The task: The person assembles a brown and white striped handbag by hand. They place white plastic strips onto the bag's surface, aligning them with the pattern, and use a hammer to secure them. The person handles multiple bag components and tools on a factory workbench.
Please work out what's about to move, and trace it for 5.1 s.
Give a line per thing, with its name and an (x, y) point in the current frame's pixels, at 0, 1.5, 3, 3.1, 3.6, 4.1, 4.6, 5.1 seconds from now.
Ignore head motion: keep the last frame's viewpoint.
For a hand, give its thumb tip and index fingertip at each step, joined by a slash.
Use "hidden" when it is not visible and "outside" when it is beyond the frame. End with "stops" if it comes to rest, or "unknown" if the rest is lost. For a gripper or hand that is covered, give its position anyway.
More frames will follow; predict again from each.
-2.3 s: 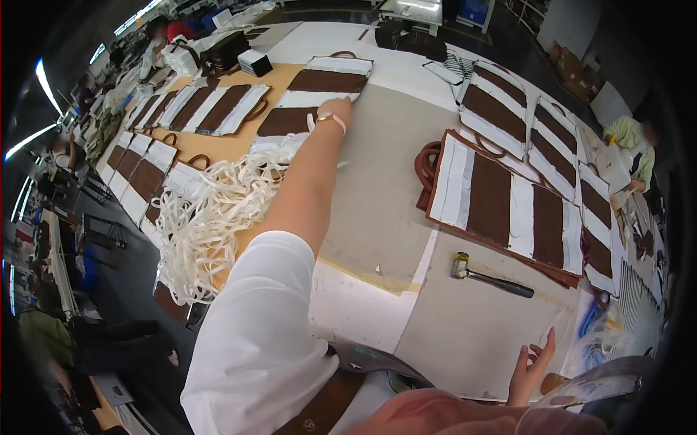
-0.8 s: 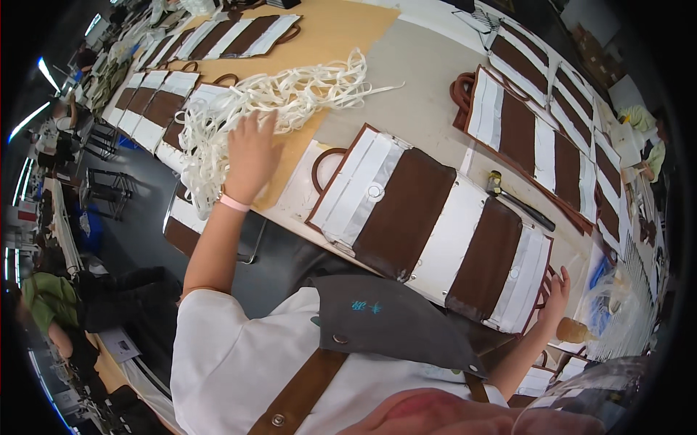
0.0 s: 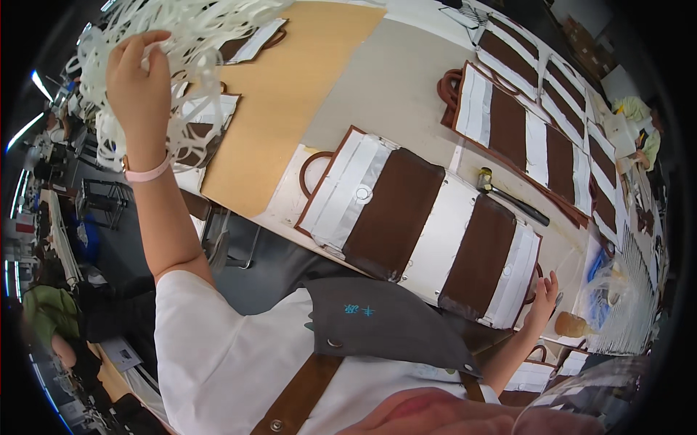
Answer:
tangled bundle of white strips: (174, 65) (537, 297) (575, 317) (581, 318) (601, 313) (629, 286) (573, 286) (556, 312)
stack of striped bag panels: (534, 150) (536, 151) (385, 67) stops
left hand: (156, 49)/(166, 34) (454, 89)/(446, 90) outside/(286, 6) (288, 8)/(286, 13) (304, 55)/(290, 39) (418, 175)/(430, 160) (405, 191)/(419, 176) (331, 179)/(329, 150)
right hand: (541, 280)/(551, 272) (551, 330)/(560, 320) (551, 297)/(559, 292) (553, 297)/(560, 293) (570, 294)/(576, 287) (599, 270)/(600, 262) (607, 261)/(604, 252) (637, 244)/(629, 220)

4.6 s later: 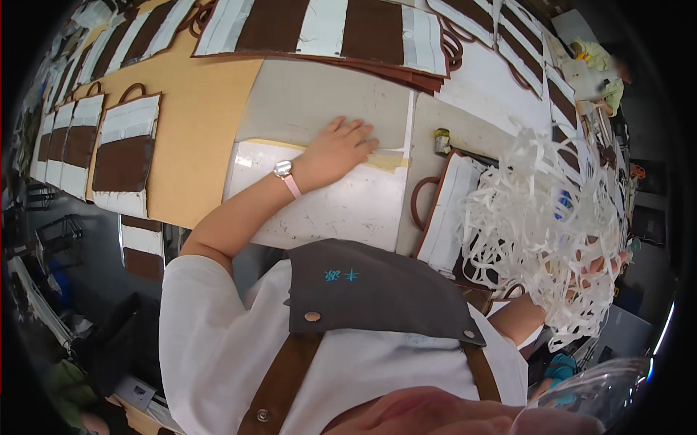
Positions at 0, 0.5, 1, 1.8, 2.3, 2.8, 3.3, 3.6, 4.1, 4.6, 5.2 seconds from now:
brown and white striped bag panel: (501, 234) (501, 234) (501, 234) (501, 234) (501, 234) (501, 234) (501, 234) (501, 234) (462, 254) (440, 223) (435, 214)
tangled bundle of white strips: (544, 234) (531, 263) (522, 173) (508, 135) (516, 173) (508, 173) (511, 215) (514, 229) (532, 226) (568, 234) (579, 254)
stack of striped bag panels: (323, 30) (323, 30) (323, 30) (310, 1) outside outside (298, 22) (302, 23) (311, 25) stops
left hand: (360, 159)/(373, 141) (278, 165)/(270, 134) (295, 167)/(279, 136) (304, 166)/(280, 136) (349, 95)/(340, 72) (237, 18)/(257, 4) (220, 27)/(236, 31) (236, 39)/(232, 45) (419, 147)/(416, 99) unknown
right hand: (577, 209)/(572, 198) (607, 197)/(598, 173) (468, 64)/(459, 71) outside outside (568, 13)/outside (431, 47)/(428, 48) (510, 89)/(476, 81) (520, 233)/(521, 219) (472, 197)/(480, 182) (481, 212)/(476, 207)

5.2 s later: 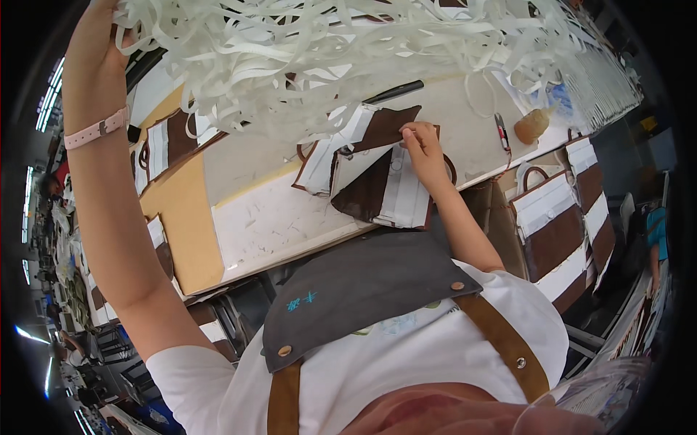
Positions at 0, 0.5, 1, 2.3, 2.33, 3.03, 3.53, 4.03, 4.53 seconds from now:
brown and white striped bag panel: (370, 165) (362, 167) (369, 169) (357, 160) (348, 157) (347, 187) (335, 169) stops
tangled bundle of white strips: (348, 54) hidden hidden (339, 30) stops
black-handled hammer: (390, 94) (390, 94) (390, 94) (390, 94) (390, 94) (390, 94) (390, 94) (372, 101) (439, 92)
single white plastic strip: (479, 96) (479, 96) (479, 96) (479, 96) (479, 95) (480, 79) (341, 140) (353, 141) (351, 142)
right hand: (403, 132)/(401, 133) (348, 165)/(339, 156) (419, 167)/(420, 149) (472, 133)/(470, 118) (482, 127)/(481, 114) (466, 97)/(469, 95) (348, 175)/(338, 165) (389, 101)/(385, 90) (447, 100)/(450, 91)

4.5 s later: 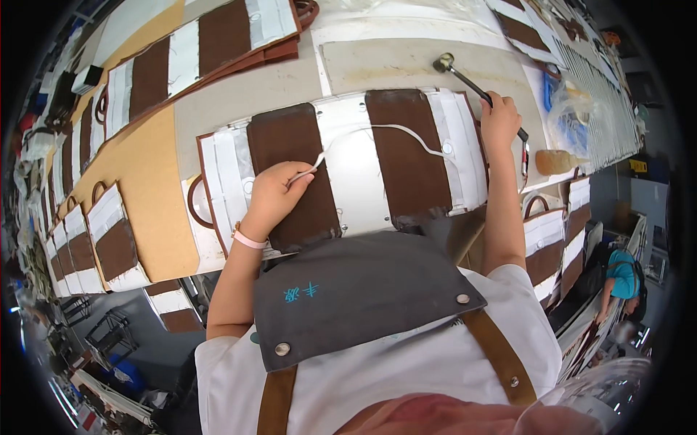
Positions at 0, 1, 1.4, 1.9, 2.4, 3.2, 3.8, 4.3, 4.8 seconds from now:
brown and white striped bag panel: hidden (182, 56) (182, 56) (190, 57) (188, 41) (172, 21) outside outside (196, 22)
single white plastic strip: (376, 126) (363, 137) (330, 140) stops
left hand: (312, 178)/(311, 171) (288, 171)/(292, 162) (246, 154)/(243, 134) (143, 107)/(138, 107) (131, 94)/(126, 88) (162, 73)/(162, 63) (191, 76)/(185, 67) (186, 77)/(180, 68) (114, 100)/(139, 70)
right hand: (483, 102)/(488, 94) (478, 118)/(481, 112) (357, 68)/(351, 49) (309, 26)/(296, 22) outside (157, 10)/(157, 8) outside outside (168, 28)/(165, 12)

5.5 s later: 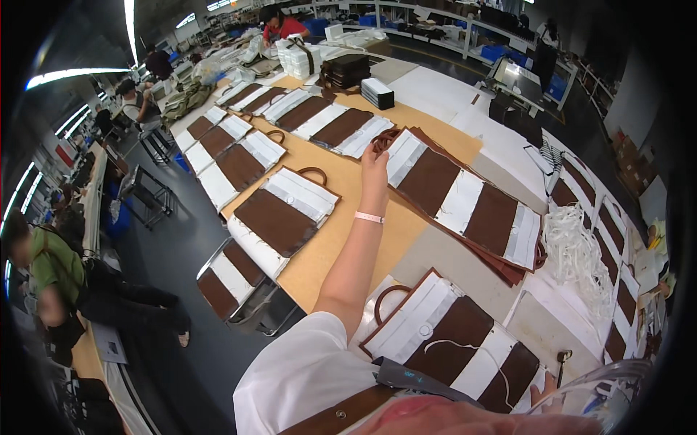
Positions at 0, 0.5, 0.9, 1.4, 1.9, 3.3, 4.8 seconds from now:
single white plastic strip: (474, 347) (474, 347) (474, 347) (472, 356) (470, 377) (494, 346) (468, 364)
left hand: (387, 151)/(375, 143) (423, 376)/(442, 359) (437, 376)/(442, 370) (436, 336)/(441, 328) (461, 379)/(478, 364) (430, 296)/(433, 292) (412, 323)/(415, 322)
right hand: (528, 388)/(545, 371) (476, 407)/(485, 393) (455, 413)/(462, 402) (485, 384)/(493, 373) (487, 389)/(486, 384) (556, 390)/(555, 384) (526, 402)/(527, 401)

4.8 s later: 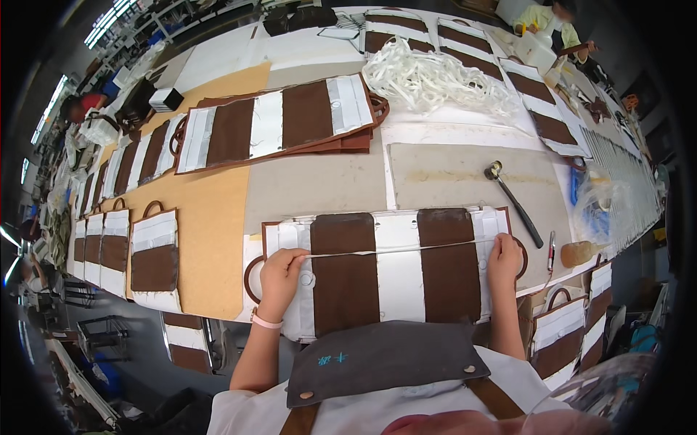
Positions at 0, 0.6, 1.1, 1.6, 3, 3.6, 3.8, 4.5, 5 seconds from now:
single white plastic strip: (400, 249) (368, 240) (328, 221) (309, 222) (317, 221) (341, 222) (347, 220) (346, 220) (378, 219)
left hand: (302, 258)/(304, 254) (311, 246)/(317, 239) (303, 257)/(299, 233) (304, 258)/(294, 232) (303, 257)/(299, 224) (320, 259)/(307, 223) (318, 258)/(311, 222) (347, 263)/(327, 220) (346, 266)/(334, 221)
right hand: (497, 239)/(498, 237) (394, 236)/(387, 215) (328, 218)/(327, 222) (312, 221)/(320, 223) (345, 231)/(327, 222) (368, 231)/(347, 222) (382, 229)/(357, 219) (377, 227)/(357, 218) (407, 225)/(388, 216)

